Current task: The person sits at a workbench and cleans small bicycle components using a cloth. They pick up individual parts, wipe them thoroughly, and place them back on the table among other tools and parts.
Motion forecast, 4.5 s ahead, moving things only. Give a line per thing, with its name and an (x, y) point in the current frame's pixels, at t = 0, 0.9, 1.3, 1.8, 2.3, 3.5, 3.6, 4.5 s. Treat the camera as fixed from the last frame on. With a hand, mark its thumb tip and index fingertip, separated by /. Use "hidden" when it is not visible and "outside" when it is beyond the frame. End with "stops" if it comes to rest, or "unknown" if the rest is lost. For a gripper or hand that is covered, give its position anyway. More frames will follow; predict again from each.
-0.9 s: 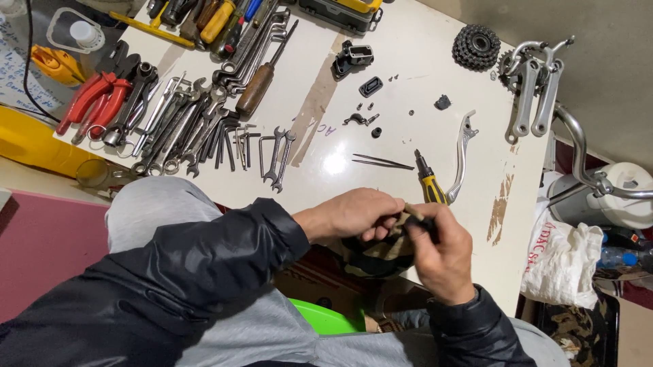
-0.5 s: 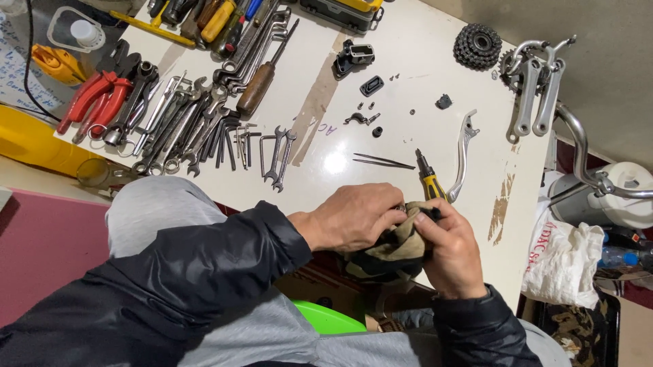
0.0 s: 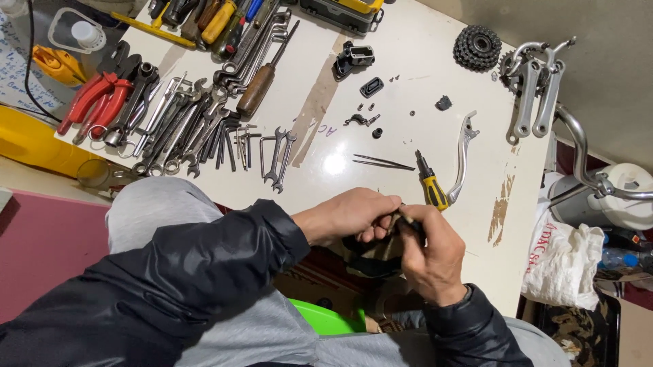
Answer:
camouflage cloth: (382, 249) (387, 241) (383, 244) (392, 249) (394, 252) (393, 241) stops
small metal pin: (396, 211) (400, 204) (404, 206) (400, 212) hidden (400, 193) (397, 188) hidden
left hand: (399, 203)/(389, 224) (397, 198)/(398, 205) (400, 204)/(394, 221) (405, 209)/(392, 219) (404, 218)/(395, 226) (393, 188)/(388, 196) (391, 178)/(387, 191) (391, 203)/(392, 208)
right hand: (405, 222)/(403, 218) (417, 206)/(416, 195) (413, 217)/(413, 207) (415, 222)/(417, 220) (412, 226)/(416, 226) (433, 202)/(435, 202) (459, 196)/(460, 196) (417, 215)/(418, 198)

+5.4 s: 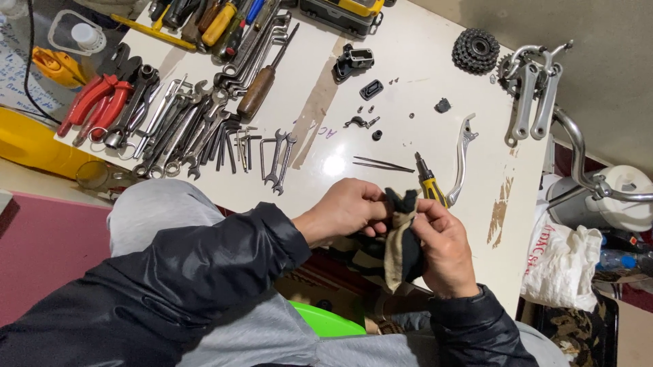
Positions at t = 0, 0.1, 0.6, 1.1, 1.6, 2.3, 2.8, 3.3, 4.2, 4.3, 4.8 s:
camouflage cloth: (393, 245) (395, 246) (386, 247) (385, 239) (396, 239) (393, 241) (392, 240) (388, 242) (386, 245) (388, 246) (396, 232)
left hand: (391, 211)/(391, 214) (393, 211)/(393, 209) (386, 211)/(386, 218) (381, 215)/(384, 227) (393, 199)/(391, 200) (393, 210)/(388, 214) (390, 210)/(391, 219) (392, 205)/(388, 217) (388, 209)/(385, 219) (393, 213)/(388, 211) (386, 182)/(384, 203)
right hand: (413, 212)/(407, 205) (408, 213)/(401, 204) (401, 218)/(402, 211) (404, 229)/(406, 216) (420, 212)/(420, 204) (413, 212)/(406, 210) (408, 213)/(403, 212) (404, 215)/(402, 205) (402, 215)/(398, 208) (406, 216)/(403, 212) (426, 201)/(424, 193)

